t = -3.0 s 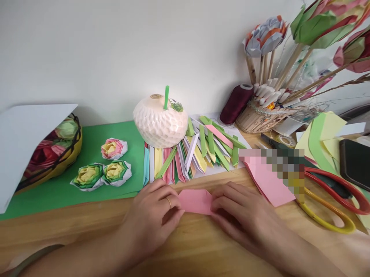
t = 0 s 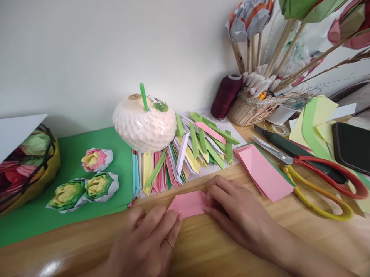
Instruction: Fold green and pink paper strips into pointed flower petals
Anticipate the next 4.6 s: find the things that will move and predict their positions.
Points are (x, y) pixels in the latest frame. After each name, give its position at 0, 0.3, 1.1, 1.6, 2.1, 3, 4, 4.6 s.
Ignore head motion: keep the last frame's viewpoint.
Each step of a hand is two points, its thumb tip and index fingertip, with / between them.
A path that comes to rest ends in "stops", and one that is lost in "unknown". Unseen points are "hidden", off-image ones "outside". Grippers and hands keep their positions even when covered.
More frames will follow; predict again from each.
pink paper strip: (188, 204) (188, 205) (190, 207) (190, 212) (187, 237) (190, 217) (187, 212) (188, 209)
left hand: (170, 228)/(181, 223) (171, 234)/(179, 226) (173, 241)/(176, 227) (168, 227)/(175, 219) (182, 223)/(191, 210) (183, 229)/(181, 223) (176, 218)/(177, 224) (172, 210)/(173, 221)
right hand: (209, 200)/(212, 210) (213, 203)/(202, 211) (224, 222)/(205, 218) (233, 234)/(214, 243) (213, 244)/(195, 247) (205, 220)/(207, 219) (205, 207)/(205, 214) (208, 203)/(208, 213)

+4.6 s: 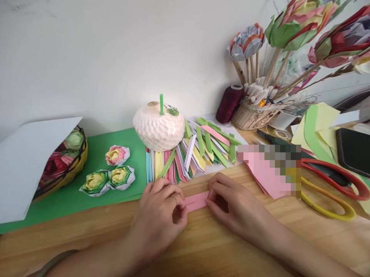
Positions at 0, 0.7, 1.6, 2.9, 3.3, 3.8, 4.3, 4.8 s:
left hand: (181, 201)/(182, 210) (181, 200)/(181, 210) (185, 206)/(198, 204) (188, 213)/(189, 216) (180, 202)/(181, 212) (180, 198)/(186, 202) (182, 207)/(195, 204) (185, 202)/(190, 200)
right hand: (213, 197)/(214, 206) (209, 196)/(212, 206) (212, 207)/(200, 199) (212, 208)/(205, 207) (203, 196)/(206, 201) (207, 192)/(207, 195) (213, 188)/(210, 195) (203, 200)/(208, 204)

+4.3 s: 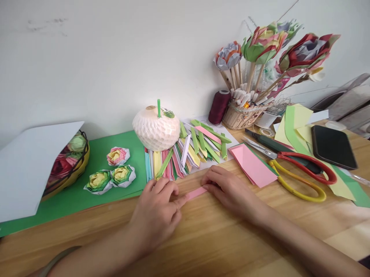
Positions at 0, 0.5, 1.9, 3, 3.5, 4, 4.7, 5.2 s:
pink paper strip: (194, 194) (188, 196) (193, 198) (213, 138) (196, 135) stops
pink paper strip: (253, 165) (253, 165) (253, 165) (253, 165) (253, 165) (249, 162) (202, 203) (199, 202)
left hand: (180, 199)/(192, 196) (183, 194)/(187, 193) (181, 196)/(180, 209) (177, 188)/(175, 199) (180, 194)/(178, 205) (182, 198)/(179, 209) (193, 219)/(195, 212) (186, 209)/(190, 213)
right hand: (207, 182)/(205, 188) (199, 192)/(204, 195) (204, 198)/(210, 209) (225, 145)/(225, 157) (253, 156)/(254, 158) (256, 169)/(255, 166) (232, 211)/(215, 199) (215, 206)/(207, 205)

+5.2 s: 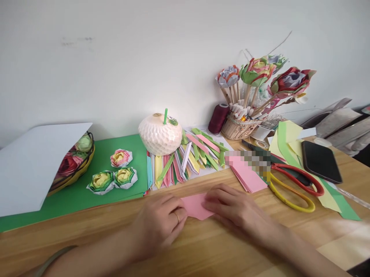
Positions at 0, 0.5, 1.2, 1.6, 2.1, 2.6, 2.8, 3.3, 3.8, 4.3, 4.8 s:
pink paper strip: (197, 206) (196, 199) (196, 199) (195, 198) (201, 197) (200, 198) (199, 199) (196, 202) (195, 203) (194, 201) (193, 201)
left hand: (185, 212)/(188, 217) (180, 199)/(184, 201) (178, 205)/(183, 212) (178, 204)/(181, 213) (187, 210)/(198, 206) (191, 216)/(200, 203) (187, 220)/(194, 207) (178, 220)/(183, 211) (184, 224)/(191, 210) (181, 231)/(183, 213) (177, 231)/(181, 211)
right hand: (213, 210)/(205, 210) (211, 196)/(209, 194) (209, 192)/(214, 195) (209, 191)/(213, 194) (211, 192)/(213, 194) (203, 237)/(200, 203) (212, 227)/(207, 202) (193, 246)/(192, 208) (197, 238)/(198, 207) (192, 240)/(195, 206) (212, 216)/(206, 203)

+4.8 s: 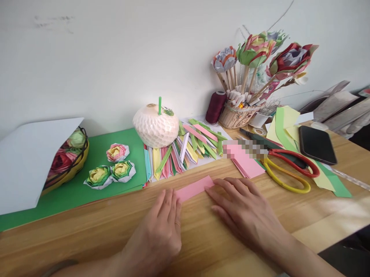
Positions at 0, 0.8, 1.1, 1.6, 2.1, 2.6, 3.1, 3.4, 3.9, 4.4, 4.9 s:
pink paper strip: (193, 189) (191, 190) (191, 193) (195, 196) (199, 187) (197, 182) (194, 180) (194, 180) (195, 180) (196, 186) (208, 206)
left hand: (178, 219)/(182, 200) (169, 210)/(178, 194) (184, 217)/(197, 198) (188, 211)/(193, 206) (187, 199)/(186, 199) (185, 205)/(190, 199) (185, 203)/(188, 205) (185, 202)/(190, 200) (187, 201)/(190, 202) (184, 194)/(187, 192) (187, 200)/(192, 194)
right hand: (212, 203)/(206, 191) (214, 187)/(213, 193) (208, 209)/(207, 216) (205, 211)/(203, 220) (201, 202)/(201, 208) (199, 196)/(201, 203) (198, 189)/(202, 200) (197, 189)/(201, 198) (198, 189)/(202, 197) (203, 200)/(193, 200) (203, 182)/(201, 185)

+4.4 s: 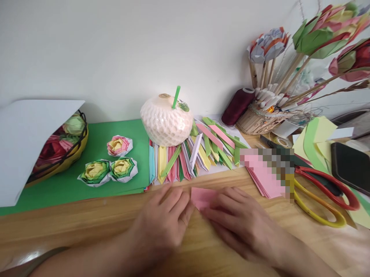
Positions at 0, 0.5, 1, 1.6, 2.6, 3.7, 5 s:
pink paper strip: (205, 200) (219, 229) (220, 232) (220, 234) (218, 235) (219, 235) (205, 198)
left hand: (191, 209)/(194, 204) (194, 218)/(199, 208) (194, 217)/(200, 208) (195, 217)/(201, 208) (192, 214)/(201, 206) (190, 214)/(200, 207) (196, 218)/(198, 216)
right hand: (213, 219)/(200, 216) (214, 196)/(210, 199) (212, 195)/(211, 202) (217, 209)/(207, 208) (217, 211)/(208, 211) (219, 209)/(204, 204) (211, 215)/(208, 220)

